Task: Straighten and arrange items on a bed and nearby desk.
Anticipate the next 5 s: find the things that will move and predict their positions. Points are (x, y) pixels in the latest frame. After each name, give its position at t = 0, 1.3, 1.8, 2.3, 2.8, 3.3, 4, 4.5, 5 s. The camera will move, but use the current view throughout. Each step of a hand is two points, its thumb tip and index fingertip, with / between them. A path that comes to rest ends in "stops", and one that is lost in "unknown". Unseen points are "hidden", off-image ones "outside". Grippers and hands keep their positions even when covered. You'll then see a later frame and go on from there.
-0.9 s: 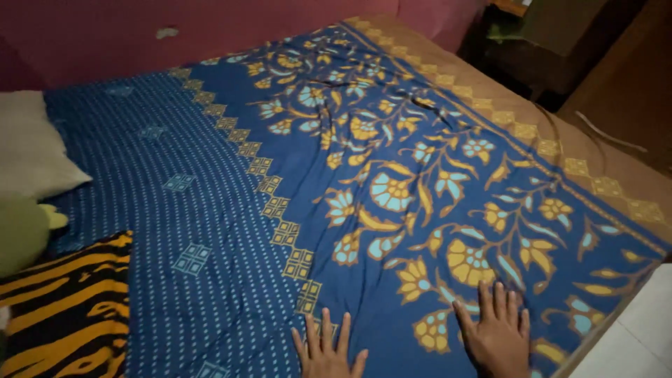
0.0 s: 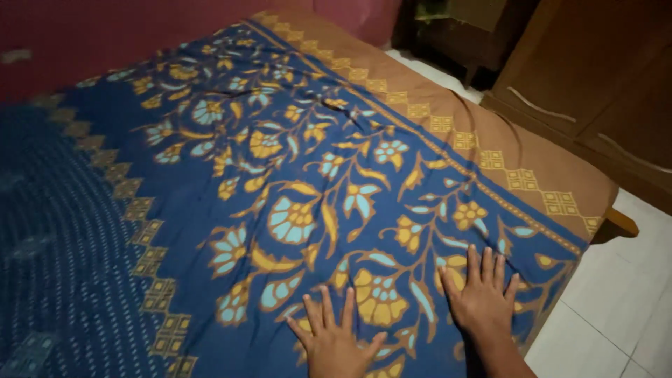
blue and brown floral bed sheet: (278, 194) (278, 194) (278, 194) (311, 127) (324, 112) (312, 117) (309, 109) (302, 113) (298, 108)
right hand: (443, 272)/(475, 246) (491, 198)/(516, 176) (494, 179)/(519, 158) (501, 144)/(522, 129) (449, 150)/(446, 129) (478, 100)/(481, 109) (450, 94)/(456, 90) (443, 86)/(448, 94) (433, 77)/(437, 85)

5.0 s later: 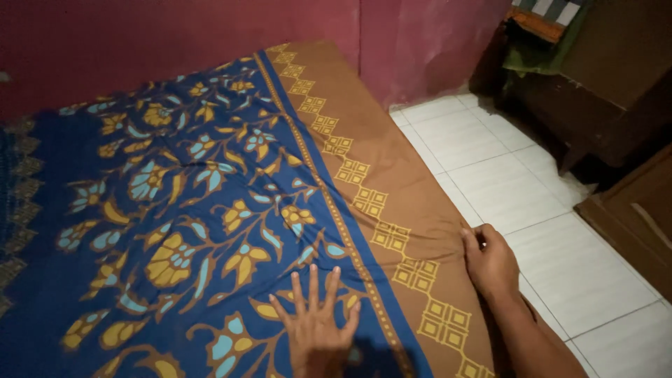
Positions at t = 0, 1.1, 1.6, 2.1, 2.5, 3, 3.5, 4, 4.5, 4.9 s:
blue and brown floral bed sheet: (220, 236) (216, 234) (219, 233) (221, 238) (215, 242) (206, 258) (202, 254) (191, 269) (191, 281) (191, 281)
left hand: (356, 303)/(334, 266) (348, 302)/(326, 267) (352, 303)/(328, 266) (348, 301)/(327, 261) (350, 299)/(331, 263) (369, 296)/(330, 276) (380, 293)/(331, 279) (378, 281)/(331, 267) (373, 272)/(334, 260) (369, 270)/(331, 259)
right hand: (463, 229)/(472, 237) (389, 238)/(394, 208) (445, 240)/(472, 224) (449, 243)/(474, 233) (453, 243)/(472, 227) (453, 241)/(469, 224) (442, 228)/(454, 202) (411, 202)/(412, 176) (397, 182)/(399, 156) (394, 170)/(400, 157)

